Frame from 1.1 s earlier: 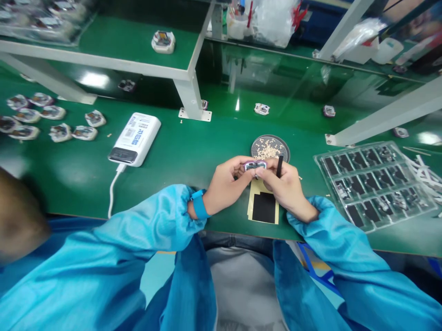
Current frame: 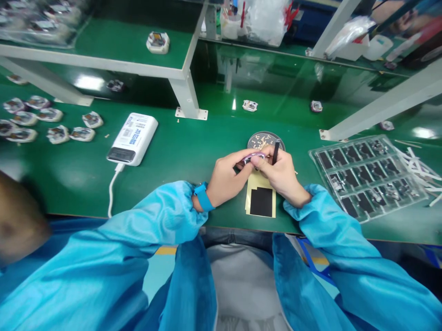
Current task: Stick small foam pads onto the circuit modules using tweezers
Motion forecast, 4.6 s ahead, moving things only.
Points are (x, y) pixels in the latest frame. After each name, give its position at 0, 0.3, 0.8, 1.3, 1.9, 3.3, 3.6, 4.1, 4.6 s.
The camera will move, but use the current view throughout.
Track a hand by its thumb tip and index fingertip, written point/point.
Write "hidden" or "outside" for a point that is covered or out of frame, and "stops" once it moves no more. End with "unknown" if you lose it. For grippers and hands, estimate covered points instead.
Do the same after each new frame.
black tweezers: (276, 154) (278, 151) (282, 157) (281, 157) (285, 169) (267, 172) (246, 159) hidden hidden
purple-rimmed circuit module: (254, 158) (255, 156) (256, 162) (257, 164) (230, 168) (225, 167) stops
left hand: (253, 163)/(260, 151) (256, 160)/(261, 150) (258, 166)/(261, 152) (260, 169)/(264, 155) (230, 170)/(226, 166) (226, 175)/(229, 167) (222, 173)/(227, 168) (219, 173)/(224, 168) (219, 173)/(224, 169)
right hand: (250, 161)/(260, 161) (253, 155)/(261, 160) (266, 157)/(261, 165) (270, 157)/(261, 170) (290, 149)/(272, 165) (270, 175)/(263, 173) (249, 161)/(246, 161) (232, 162)/(239, 163) (233, 164)/(238, 161)

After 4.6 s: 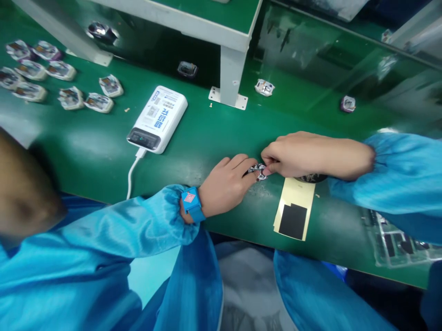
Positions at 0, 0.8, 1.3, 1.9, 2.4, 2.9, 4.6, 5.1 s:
black tweezers: hidden hidden hidden (309, 185) (348, 185) (331, 187) (386, 183) (338, 186)
purple-rimmed circuit module: (258, 171) (257, 169) (261, 169) (265, 171) (357, 200) (338, 197) (317, 73) (317, 73)
purple-rimmed circuit module: (187, 69) (187, 69) (187, 69) (187, 69) (187, 69) (187, 69) (152, 52) (212, 114)
left hand: (254, 180)/(257, 175) (254, 180)/(262, 172) (253, 180)/(262, 173) (256, 179)/(257, 162) (302, 185)/(317, 174) (296, 184)/(313, 170) (178, 62)/(152, 63) (165, 55)/(140, 58)
right hand: (268, 170)/(275, 168) (266, 172)/(281, 168) (267, 166)/(282, 166) (294, 185)/(293, 182) (318, 183)/(327, 181) (310, 184)/(311, 179) (406, 168)/(369, 174) (331, 192)/(327, 185)

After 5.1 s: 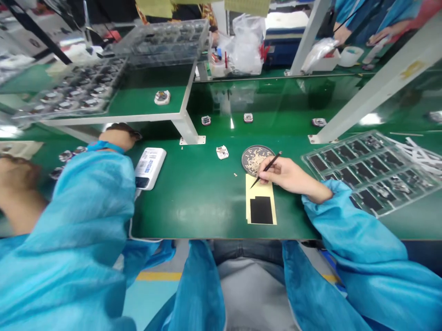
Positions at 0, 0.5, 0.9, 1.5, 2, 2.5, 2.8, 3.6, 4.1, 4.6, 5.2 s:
black tweezers: (266, 170) (271, 178) (273, 176) (287, 175) (281, 178) (281, 178) (282, 177) (286, 176) (399, 185) (342, 178) (266, 168)
purple-rimmed circuit module: (170, 149) (224, 180) (250, 181) (245, 179) (245, 179) (245, 179) (244, 178) (251, 174) (256, 179) (249, 182) (242, 168)
small circuit board: hidden (379, 190) (379, 190) (379, 190) (379, 190) (379, 190) (379, 190) (379, 190) hidden hidden (249, 173)
left hand: (148, 131)/(135, 136) (229, 177)/(228, 169) (253, 184)/(256, 177) (255, 181)/(254, 177) (253, 180)/(254, 176) (253, 179)/(254, 175) (253, 175)/(255, 173) (251, 172)/(250, 168) (255, 178)/(251, 169) (255, 180)/(251, 178) (241, 175)/(246, 162)
right hand: (260, 175)/(263, 172) (265, 183)/(267, 181) (262, 188)/(267, 181) (271, 182)/(280, 175) (266, 183)/(270, 181) (266, 183)/(271, 180) (267, 185)/(273, 178) (282, 185)/(282, 178) (385, 192)/(388, 185) unknown

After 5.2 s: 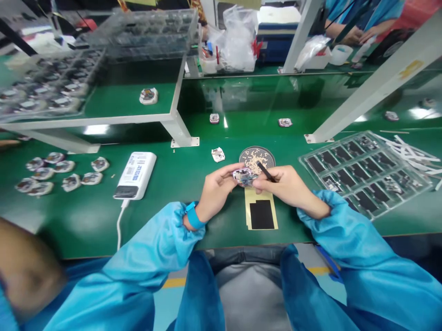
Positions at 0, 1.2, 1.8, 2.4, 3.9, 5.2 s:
black tweezers: (265, 172) (262, 170) (266, 169) (263, 171) (261, 172) (275, 179)
purple-rimmed circuit module: (242, 177) (246, 176) (248, 177) (249, 179) (247, 176) (213, 133)
purple-rimmed circuit module: (215, 118) (215, 118) (215, 118) (215, 118) (215, 118) (243, 195)
left hand: (240, 180)/(244, 165) (249, 186)/(250, 166) (251, 186)/(250, 168) (252, 187)/(254, 173) (247, 179)/(252, 170) (253, 196)/(250, 184)
right hand: (250, 183)/(252, 187) (250, 179)/(258, 191) (248, 179)/(258, 176) (245, 183)/(248, 182) (253, 176)/(252, 172) (261, 192)/(265, 187)

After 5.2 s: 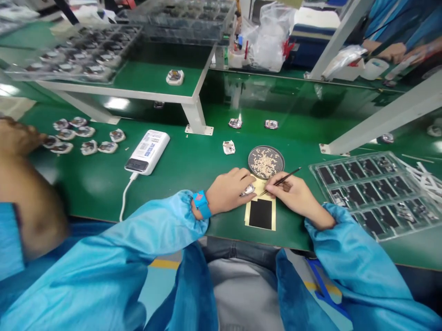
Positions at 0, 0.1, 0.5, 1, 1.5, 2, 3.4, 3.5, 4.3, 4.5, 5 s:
black tweezers: (282, 180) (280, 179) (284, 178) (297, 181) (283, 191) (283, 192) (286, 200) (284, 195) (378, 197) (351, 196) (339, 172)
purple-rimmed circuit module: (248, 189) (247, 188) (243, 181) (239, 184) (236, 190) (234, 187) (233, 188) (235, 187) (276, 190) (270, 189) (262, 190)
small circuit board: (338, 198) (338, 198) (338, 198) (338, 198) (338, 198) (338, 198) (338, 198) (338, 198) (338, 198) (338, 195) (322, 174)
left hand: (256, 193)/(255, 181) (255, 201)/(253, 182) (251, 192)/(248, 183) (256, 190)/(261, 189) (246, 192)/(256, 192) (248, 192)/(256, 190) (248, 190)/(259, 188) (249, 189)/(259, 185) (261, 198)/(263, 184) (261, 192)/(260, 184) (259, 183)/(255, 185)
right hand: (266, 191)/(270, 187) (266, 190)/(269, 187) (270, 184)/(274, 184) (283, 184)/(286, 183) (263, 197)/(265, 194) (262, 197)/(262, 193) (263, 204)/(264, 202) (265, 201)/(269, 197) (359, 189)/(359, 196) (336, 199)/(342, 197) (321, 179)/(325, 178)

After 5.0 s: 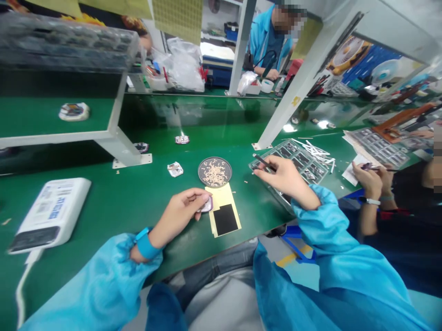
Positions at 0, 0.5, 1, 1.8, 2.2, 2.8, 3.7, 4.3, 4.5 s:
black tweezers: (265, 164) (218, 180) (215, 183) (217, 178) (218, 177) stops
purple-rimmed circuit module: (205, 203) (196, 186) (201, 189) (202, 188) (203, 187) (203, 187) (204, 190) stops
small circuit board: (256, 168) (204, 190) (202, 191) (202, 189) (203, 187) (203, 187) (204, 190) stops
left hand: (211, 195)/(211, 197) (193, 183)/(200, 179) (195, 187)/(203, 179) (204, 194)/(205, 178) (206, 194)/(205, 178) (207, 197)/(206, 178) (208, 200)/(207, 180) (208, 200)/(206, 181) (204, 193)/(206, 180)
right hand: (257, 172)/(260, 171) (206, 192)/(212, 195) (204, 193)/(211, 197) (204, 189)/(216, 193) (202, 194)/(207, 183) (203, 190)/(208, 187) (203, 190)/(212, 190) stops

